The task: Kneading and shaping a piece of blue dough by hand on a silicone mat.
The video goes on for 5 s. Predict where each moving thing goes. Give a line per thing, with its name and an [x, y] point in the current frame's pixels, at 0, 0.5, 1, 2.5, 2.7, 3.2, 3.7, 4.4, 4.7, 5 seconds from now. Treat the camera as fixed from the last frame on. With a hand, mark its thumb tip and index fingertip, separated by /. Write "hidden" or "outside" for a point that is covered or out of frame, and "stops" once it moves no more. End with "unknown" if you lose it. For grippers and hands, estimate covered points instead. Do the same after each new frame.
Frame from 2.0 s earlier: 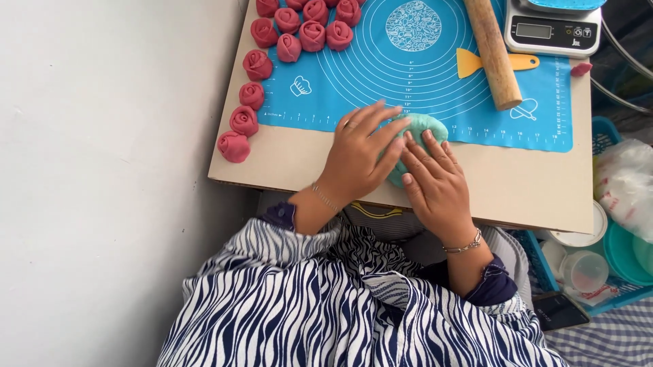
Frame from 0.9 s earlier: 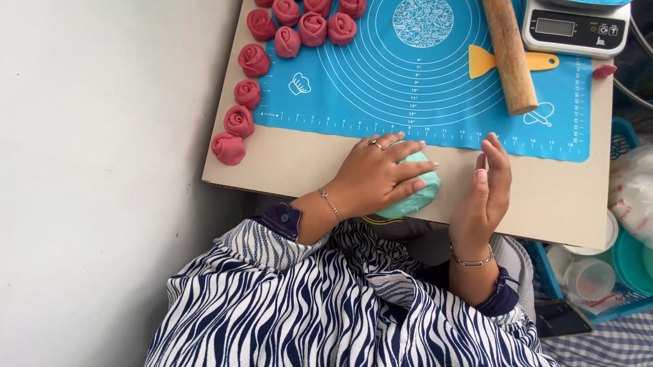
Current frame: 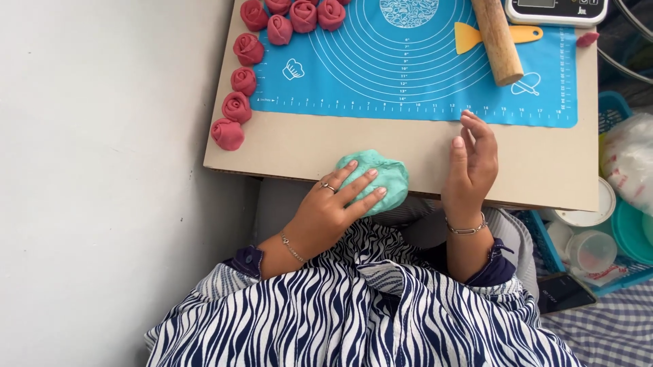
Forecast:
light blue-green dough: [373, 182] [361, 196] [409, 85] [414, 108] [403, 118] [389, 136] [389, 144] [393, 147] [398, 143] [398, 143]
left hand: [367, 199]/[386, 188] [350, 215]/[352, 174] [425, 56]/[404, 35] [427, 134]/[441, 111] [412, 149]/[433, 122] [390, 165]/[411, 143] [391, 165]/[396, 127] [397, 167]/[410, 144] [408, 170]/[371, 101] [408, 171]/[375, 108]
right hand: [460, 137]/[462, 116] [454, 140]/[462, 118] [453, 146]/[469, 121] [462, 137]/[474, 124] [464, 139]/[476, 125] [468, 142]/[479, 130] [468, 144]/[478, 132] [461, 143]/[472, 124] [455, 142]/[466, 123] [459, 149]/[477, 126]

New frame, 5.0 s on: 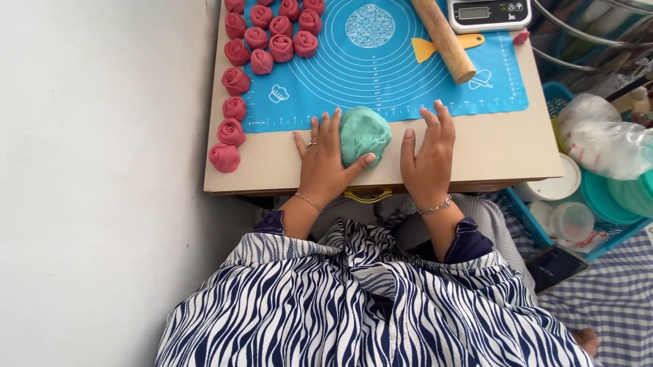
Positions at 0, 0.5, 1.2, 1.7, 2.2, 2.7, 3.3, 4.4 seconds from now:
light blue-green dough: [363, 138] [363, 138] [363, 138] [363, 138] [363, 138] [363, 138] [369, 148] [362, 179]
left hand: [375, 160]/[337, 111] [369, 155]/[338, 116] [355, 143]/[332, 113] [356, 145]/[330, 116] [352, 149]/[327, 118] [346, 124]/[328, 99] [403, 134]/[393, 131] [356, 197]/[360, 158]
right hand: [412, 132]/[422, 110] [548, 117]/[564, 128] [542, 115]/[549, 133] [548, 117]/[551, 135] [552, 116]/[556, 130] [560, 119]/[564, 127] [460, 124]/[490, 90] [377, 206]/[359, 208]

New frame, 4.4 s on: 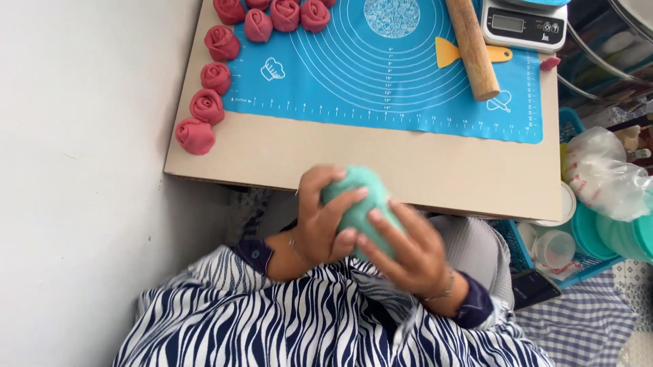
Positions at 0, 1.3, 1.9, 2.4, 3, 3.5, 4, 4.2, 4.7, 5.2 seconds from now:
light blue-green dough: [362, 209] [368, 111] [401, 88] [402, 102] [402, 97] [370, 114] [378, 135] [382, 137] [407, 140] [388, 151]
left hand: [356, 233]/[366, 187] [376, 43]/[371, 69] [406, 148]/[395, 36] [407, 132]/[402, 69] [416, 117]/[402, 68] [381, 43]/[363, 59] [408, 91]/[408, 77] [410, 99]/[400, 71] [427, 160]/[433, 101] [396, 166]/[408, 134]
right hand: [370, 237]/[353, 240] [346, 124]/[360, 76] [451, 64]/[398, 46] [420, 75]/[409, 66] [427, 66]/[407, 64] [370, 90]/[373, 60] [364, 140]/[375, 104] [395, 166]/[392, 115] [472, 137]/[497, 86] [393, 102]/[385, 72]

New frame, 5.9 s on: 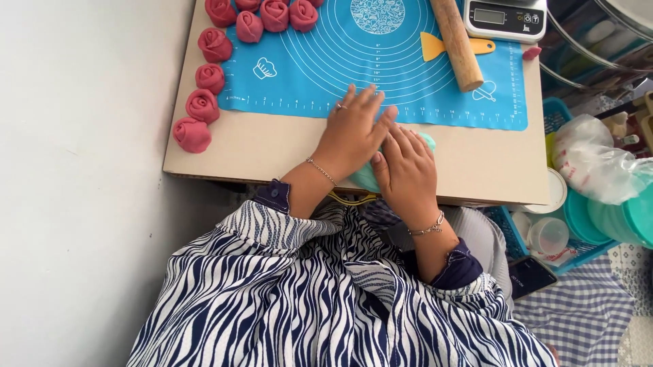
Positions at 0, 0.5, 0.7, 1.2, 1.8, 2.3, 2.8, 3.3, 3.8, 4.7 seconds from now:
light blue-green dough: [393, 161] [401, 177] [404, 180] [370, 196] [395, 135] [362, 116] [359, 110] [377, 116] [373, 128] [354, 165]
left hand: [395, 116]/[382, 96] [412, 227]/[405, 146] [397, 213]/[406, 154] [370, 209]/[383, 199] [412, 150]/[394, 100] [370, 157]/[341, 91] [312, 145]/[305, 106] [415, 67]/[387, 35] [404, 142]/[398, 102] [363, 196]/[383, 163]
right hand: [373, 155]/[378, 126] [443, 179]/[438, 165] [461, 153]/[457, 124] [389, 202]/[387, 178] [399, 121]/[395, 100] [360, 105]/[351, 54] [322, 129]/[338, 76] [489, 84]/[493, 36] [457, 77]/[462, 39] [434, 75]/[425, 62]

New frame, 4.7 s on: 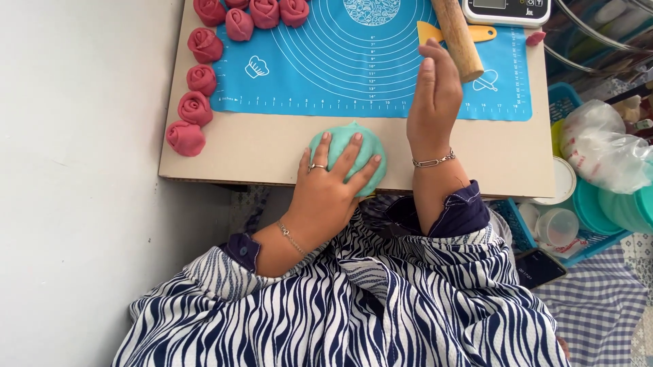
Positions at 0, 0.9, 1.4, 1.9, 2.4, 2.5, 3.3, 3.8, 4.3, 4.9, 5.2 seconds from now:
light blue-green dough: [349, 160] [352, 169] [343, 201] [388, 48] [377, 52] [369, 53] [368, 63] [371, 95] [359, 104] [364, 107] [371, 118]
left hand: [359, 192]/[378, 157] [367, 202]/[375, 150] [340, 229]/[358, 186] [405, 72]/[394, 22] [359, 17]/outside [351, 12]/outside [336, 21]/[344, 18] [371, 48]/[373, 50] [348, 33]/[350, 38] [342, 42]/[347, 36] [347, 47]/[352, 40]
right hand: [428, 63]/[419, 49] [411, 65]/[401, 62] [406, 64]/[401, 62] [450, 61]/[442, 50] [394, 20]/outside [366, 6]/outside [334, 67]/[343, 43] [345, 124]/[353, 82] [376, 71]/[391, 23] [338, 91]/[346, 72] [348, 126]/[361, 87]

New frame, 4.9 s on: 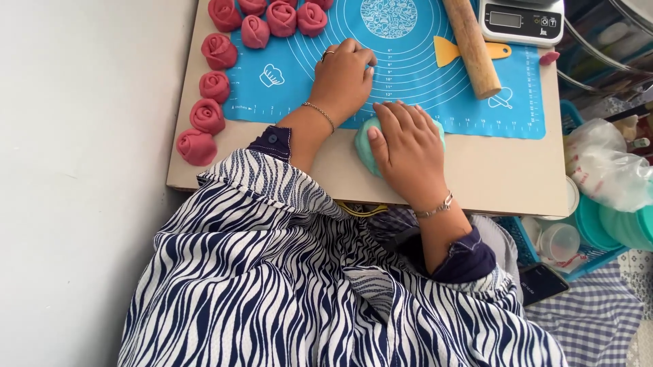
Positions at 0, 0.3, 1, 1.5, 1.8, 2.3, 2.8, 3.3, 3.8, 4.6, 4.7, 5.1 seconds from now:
light blue-green dough: [396, 142] [401, 151] [406, 170] [408, 175] [419, 189] [505, 198] [427, 121] [420, 122] [403, 130] [403, 136] [405, 138] [408, 137]
left hand: [366, 71]/[371, 65] [370, 76]/[375, 69] [379, 83]/[382, 75] [383, 88]/[387, 81] [388, 90]/[391, 84] [428, 95]/[420, 95] [425, 90]/[438, 79] [426, 92]/[445, 78] [420, 92]/[403, 114] [420, 103]/[417, 108] stops
right hand: [370, 125]/[376, 105] [377, 158]/[390, 120] [412, 182]/[425, 166] [366, 188]/[386, 156] [386, 200]/[408, 179] [557, 212]/[537, 192] [458, 123]/[444, 101] [399, 133]/[429, 83] [392, 127]/[423, 89] [415, 120]/[422, 94] [420, 122]/[429, 94] [369, 269]/[371, 263]

